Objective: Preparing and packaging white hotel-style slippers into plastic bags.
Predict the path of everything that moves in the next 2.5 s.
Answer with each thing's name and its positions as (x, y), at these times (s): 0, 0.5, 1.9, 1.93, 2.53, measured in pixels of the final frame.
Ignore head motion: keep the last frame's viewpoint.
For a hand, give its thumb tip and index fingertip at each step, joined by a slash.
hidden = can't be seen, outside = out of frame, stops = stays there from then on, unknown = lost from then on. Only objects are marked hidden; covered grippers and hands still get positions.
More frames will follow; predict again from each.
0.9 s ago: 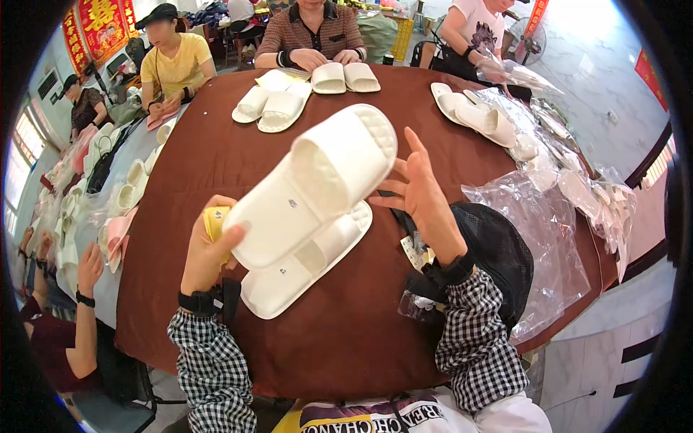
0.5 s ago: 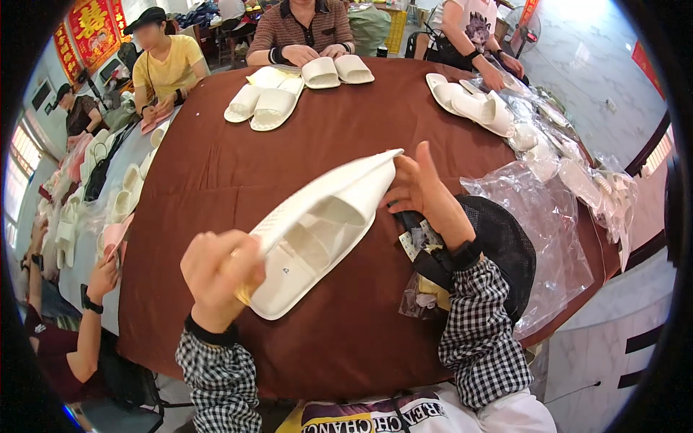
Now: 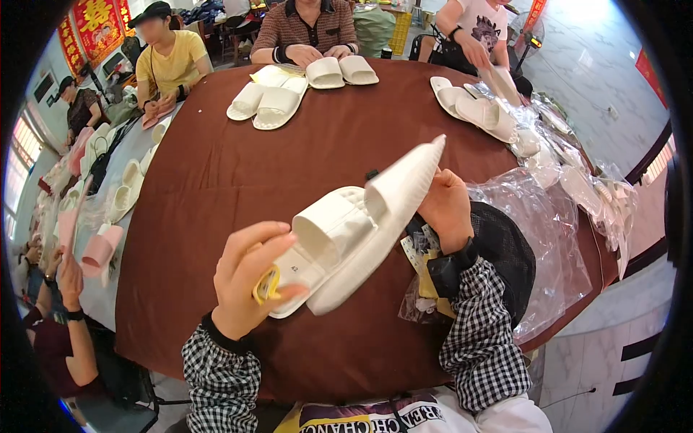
white slipper, size 45: (384, 225) (392, 275) (365, 272) (365, 271) (378, 253)
white slipper, size 42: (319, 248) (320, 252) (294, 268) (295, 266) (319, 259)
folded yellow sticker sheet: (266, 285) (283, 254) (250, 241) (251, 240) (271, 245)
left hand: (311, 280)/(296, 236) (297, 261)/(290, 229) (261, 254)/(258, 214) (261, 253)/(258, 213) (287, 252)/(276, 217)
right hand: (434, 172)/(422, 159) (417, 180)/(408, 184) (371, 255)/(366, 207) (371, 255)/(365, 208) (383, 235)/(376, 206)

